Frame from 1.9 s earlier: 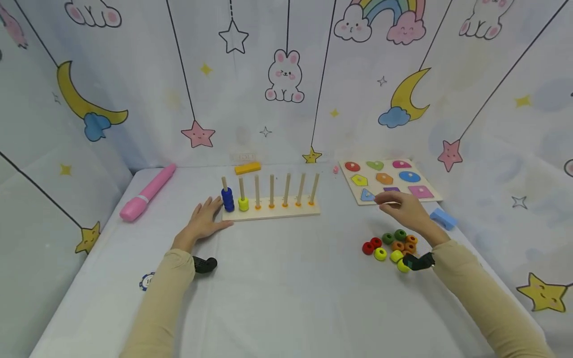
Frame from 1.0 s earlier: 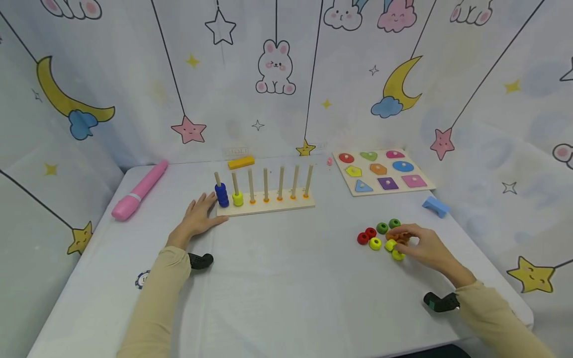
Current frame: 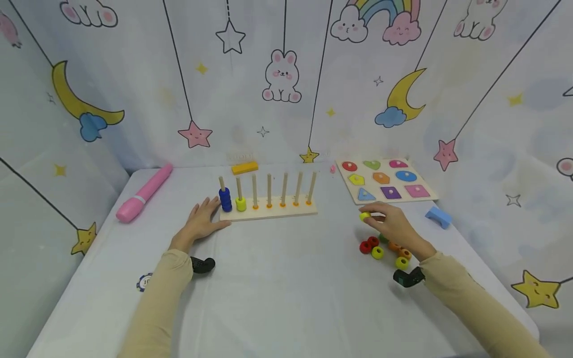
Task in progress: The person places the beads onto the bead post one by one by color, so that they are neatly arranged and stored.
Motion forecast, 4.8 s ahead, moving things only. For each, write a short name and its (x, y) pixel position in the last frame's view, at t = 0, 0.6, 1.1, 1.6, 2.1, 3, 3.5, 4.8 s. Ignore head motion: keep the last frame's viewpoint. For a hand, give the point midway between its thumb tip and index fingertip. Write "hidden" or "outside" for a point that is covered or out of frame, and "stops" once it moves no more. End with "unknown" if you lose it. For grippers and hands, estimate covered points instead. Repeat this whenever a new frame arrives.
yellow bead: (364, 216) (314, 170) (252, 165) (237, 175) (240, 197) stops
right hand: (364, 216) (314, 170) (251, 165) (233, 175) (238, 171) (320, 171) (363, 197) (379, 251)

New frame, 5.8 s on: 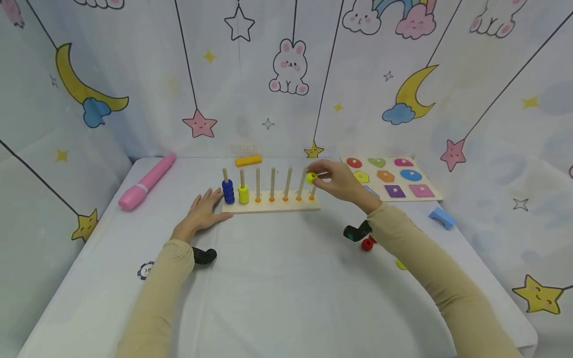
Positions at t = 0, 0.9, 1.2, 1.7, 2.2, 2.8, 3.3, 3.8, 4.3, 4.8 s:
yellow bead: (311, 177) (241, 166) (243, 185) stops
green bead: (401, 233) (401, 233) (401, 233) (401, 233) (401, 233) (401, 233) (401, 232) (397, 220) (354, 174) (288, 154)
right hand: (312, 176) (237, 163) (244, 158) (306, 147) (366, 189) (399, 222) (399, 231) (397, 218) (353, 172) (288, 149)

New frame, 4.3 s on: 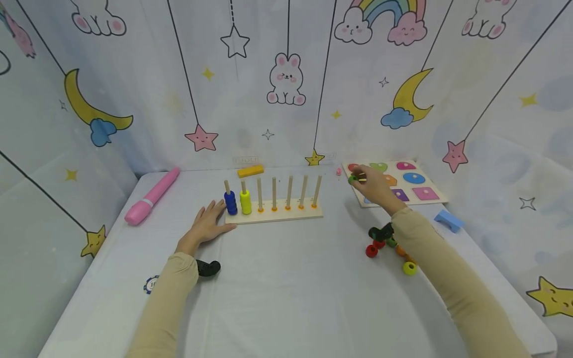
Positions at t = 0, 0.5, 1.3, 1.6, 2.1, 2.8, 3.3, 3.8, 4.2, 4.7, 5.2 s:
green bead: (354, 179) (286, 162) (258, 178) (260, 209) stops
green bead: (391, 242) (391, 242) (391, 242) (391, 242) (391, 242) (391, 242) (391, 242) (391, 241) (390, 240) (361, 206) (311, 162)
right hand: (353, 177) (286, 158) (255, 172) (260, 169) (313, 153) (374, 205) (389, 234) (392, 239) (391, 237) (361, 203) (313, 159)

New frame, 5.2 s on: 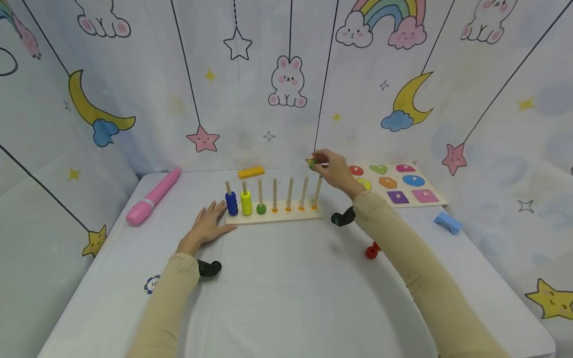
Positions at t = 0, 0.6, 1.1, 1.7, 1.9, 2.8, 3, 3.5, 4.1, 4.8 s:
green bead: (312, 163) (260, 176) (261, 203) stops
orange bead: (415, 243) (415, 243) (415, 243) (415, 243) (415, 243) (415, 243) (415, 243) (419, 245) (416, 237) (340, 179)
right hand: (314, 161) (259, 171) (258, 171) (288, 159) (320, 159) (399, 222) (408, 232) (420, 244) (413, 235) (339, 177)

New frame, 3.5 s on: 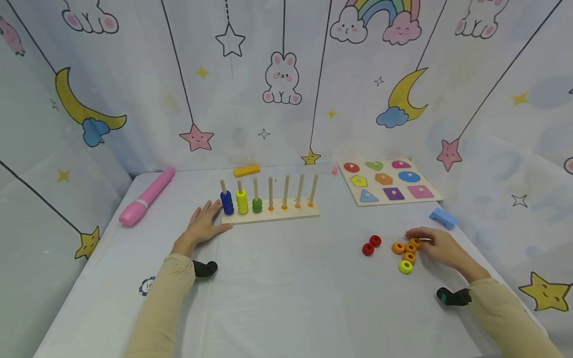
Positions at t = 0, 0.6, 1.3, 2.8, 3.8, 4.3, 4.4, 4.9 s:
orange bead: (415, 242) (412, 234) (335, 176) (270, 174) (271, 206) stops
right hand: (416, 240) (408, 232) (334, 174) (267, 174) (321, 163) (376, 185) (381, 191) (383, 228)

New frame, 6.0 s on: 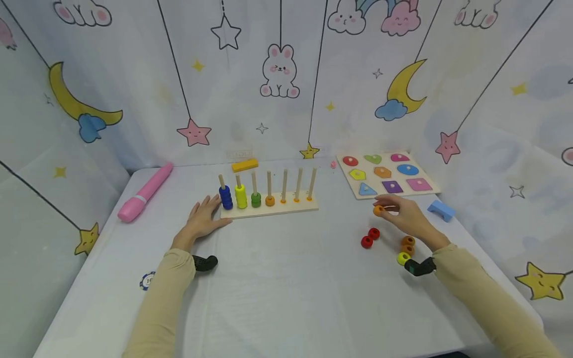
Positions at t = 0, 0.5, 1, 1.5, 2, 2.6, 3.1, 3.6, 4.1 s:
orange bead: (379, 210) (330, 169) (280, 164) (269, 168) (269, 196) stops
right hand: (378, 208) (330, 165) (279, 159) (268, 163) (268, 163) (313, 155) (359, 178) (402, 210) (409, 236)

